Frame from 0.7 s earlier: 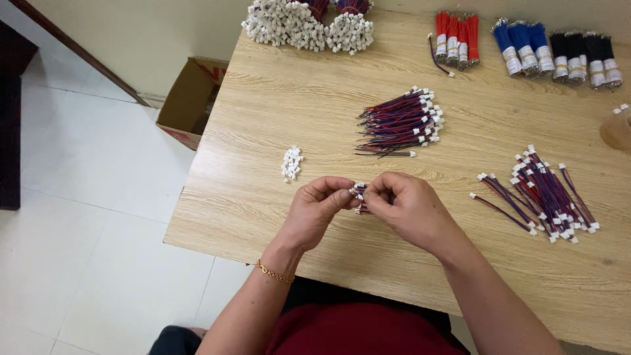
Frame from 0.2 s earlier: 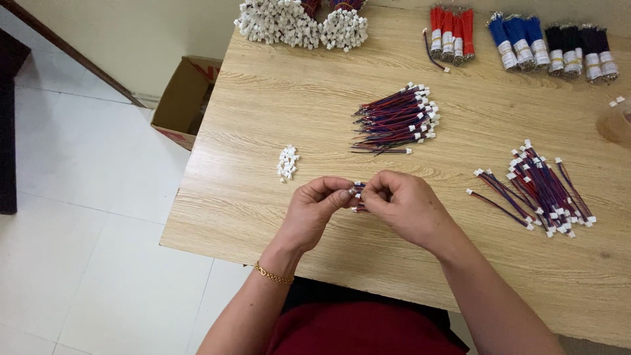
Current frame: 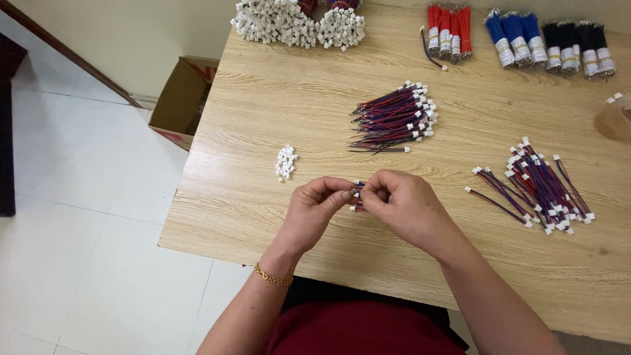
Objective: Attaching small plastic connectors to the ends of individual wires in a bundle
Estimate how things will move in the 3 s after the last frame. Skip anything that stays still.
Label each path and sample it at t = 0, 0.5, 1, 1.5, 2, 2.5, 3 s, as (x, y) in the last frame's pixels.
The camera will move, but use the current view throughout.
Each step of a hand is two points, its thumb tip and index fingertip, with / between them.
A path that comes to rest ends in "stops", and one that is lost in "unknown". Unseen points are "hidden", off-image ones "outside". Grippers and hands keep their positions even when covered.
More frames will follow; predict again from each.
red and blue wire with white connectors: (360, 192) (363, 188) (369, 194) (366, 192) (368, 190) (392, 181) (392, 181)
red and blue wire with white connector: (381, 150) (381, 150) (381, 150) (381, 150) (381, 150) (381, 148) (393, 165)
left hand: (352, 192)/(354, 183) (359, 194)/(360, 187) (351, 185)/(354, 179) (353, 184)/(355, 178) (360, 191)/(361, 184) (352, 190)/(354, 179) (391, 176)/(392, 150)
right hand: (362, 198)/(368, 201) (362, 196)/(367, 197) (363, 196)/(365, 193) (368, 188)/(376, 192) (366, 195)/(372, 195) (401, 161)/(405, 147) (402, 176)/(407, 166)

